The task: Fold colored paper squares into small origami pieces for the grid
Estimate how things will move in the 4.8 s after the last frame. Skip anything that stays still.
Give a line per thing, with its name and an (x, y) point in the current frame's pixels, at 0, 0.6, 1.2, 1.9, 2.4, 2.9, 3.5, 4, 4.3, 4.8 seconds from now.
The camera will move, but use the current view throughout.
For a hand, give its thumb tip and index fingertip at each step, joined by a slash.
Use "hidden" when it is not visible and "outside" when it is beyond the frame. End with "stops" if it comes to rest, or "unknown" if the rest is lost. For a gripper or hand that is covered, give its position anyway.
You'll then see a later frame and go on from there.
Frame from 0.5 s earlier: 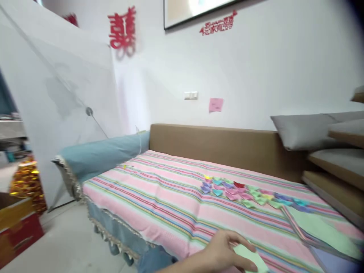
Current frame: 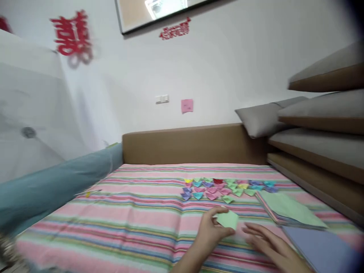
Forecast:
light green folded origami paper: (227, 221) (223, 219) (224, 219) (224, 217) (225, 222) (222, 224) (232, 230) (224, 217) (224, 218) (223, 214)
left hand: (241, 238)/(230, 214) (228, 228)/(225, 217) (223, 221)/(223, 219) (225, 224)/(225, 219) (229, 228)/(219, 211) (224, 217)/(216, 210) (234, 236)/(234, 230) (226, 233)/(225, 216) (223, 228)/(224, 218) (227, 225)/(228, 219)
right hand: (248, 238)/(243, 231) (228, 215)/(230, 215) (229, 228)/(226, 215) (229, 223)/(227, 216) (228, 220)/(235, 213) (227, 219)/(233, 215) (233, 216)/(237, 211) (229, 227)/(227, 217) (229, 232)/(226, 218) (229, 223)/(226, 222)

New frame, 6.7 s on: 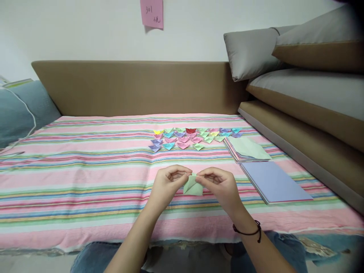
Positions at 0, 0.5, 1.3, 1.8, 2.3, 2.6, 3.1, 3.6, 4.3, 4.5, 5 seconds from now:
light green folded origami paper: (193, 186) (197, 184) (198, 183) (200, 184) (196, 178) (199, 180) (198, 173) (194, 173) (195, 179) (192, 176) (192, 173)
left hand: (193, 174)/(193, 174) (194, 176)/(195, 172) (195, 177)/(194, 174) (195, 178)/(191, 172) (191, 174)/(185, 170) (195, 175)/(187, 170) (193, 173)/(187, 167) (197, 175)/(189, 180) (199, 179)/(197, 181) (195, 176)/(194, 178) (187, 173)/(188, 169)
right hand: (196, 178)/(197, 178) (198, 174)/(201, 176) (199, 174)/(205, 166) (201, 172)/(201, 167) (196, 175)/(198, 163) (196, 178)/(205, 163) (197, 175)/(209, 163) (198, 173)/(211, 160) (197, 179)/(207, 164) (200, 175)/(209, 164) (201, 176)/(200, 173)

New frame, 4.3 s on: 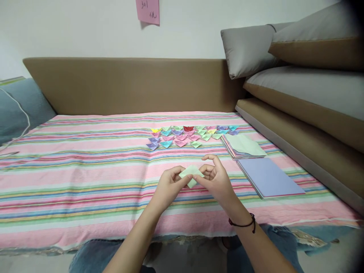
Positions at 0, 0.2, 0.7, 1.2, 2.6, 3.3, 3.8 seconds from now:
light green folded origami paper: (192, 176) (189, 173) (188, 170) (188, 168) (187, 179) (186, 175) (185, 171)
left hand: (196, 175)/(193, 178) (192, 173)/(191, 175) (184, 170)/(185, 166) (185, 176)/(185, 172) (187, 174)/(187, 171) (184, 169)/(183, 168) (182, 167)/(178, 161)
right hand: (194, 176)/(204, 161) (196, 172)/(205, 161) (197, 173)/(197, 170) (196, 176)/(194, 174) (192, 173)/(201, 165) (191, 169)/(192, 168) (184, 175)/(184, 185)

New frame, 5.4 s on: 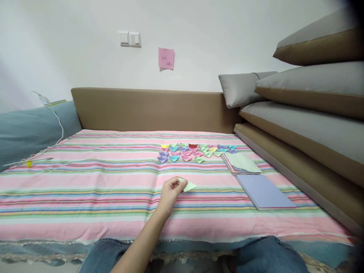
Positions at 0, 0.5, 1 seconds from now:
light green folded origami paper: (189, 186) (188, 187) (199, 203)
left hand: (188, 181)/(187, 187) (187, 181)/(185, 189) (196, 196)/(195, 206)

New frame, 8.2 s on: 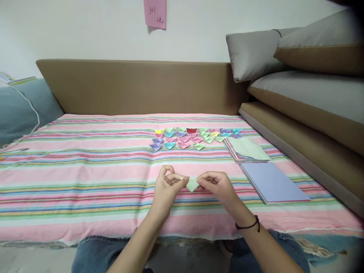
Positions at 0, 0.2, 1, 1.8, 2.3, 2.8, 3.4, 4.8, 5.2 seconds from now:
left hand: (189, 177)/(174, 174) (189, 177)/(177, 172) (193, 180)/(193, 176) (190, 181)/(192, 175) (193, 181)/(187, 173) (197, 184)/(188, 176) (192, 186)/(193, 180) (186, 182)/(187, 177) (188, 190)/(188, 180)
right hand: (196, 180)/(195, 183) (197, 178)/(196, 180) (196, 180)/(195, 177) (196, 182)/(193, 176) (195, 182)/(195, 174) (195, 182)/(197, 180) (196, 182)/(194, 181) (199, 186)/(198, 177) (201, 186)/(198, 185)

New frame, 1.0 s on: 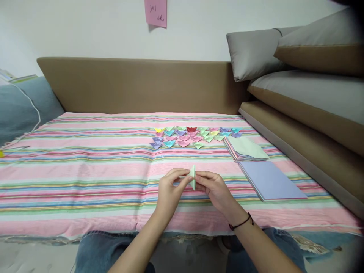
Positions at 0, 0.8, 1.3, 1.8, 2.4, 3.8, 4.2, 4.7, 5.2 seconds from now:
left hand: (192, 177)/(192, 173) (189, 178)/(191, 172) (192, 178)/(186, 170) (195, 181)/(187, 173) (191, 183)/(192, 177) (185, 179)/(186, 174) (187, 187)/(187, 178) (189, 183)/(185, 180) (187, 184)/(186, 178)
right hand: (195, 177)/(194, 175) (194, 179)/(191, 173) (194, 179)/(194, 172) (194, 179)/(196, 177) (194, 179)/(192, 178) (198, 183)/(197, 174) (200, 183)/(197, 183) (200, 182)/(192, 182) (193, 189)/(186, 183)

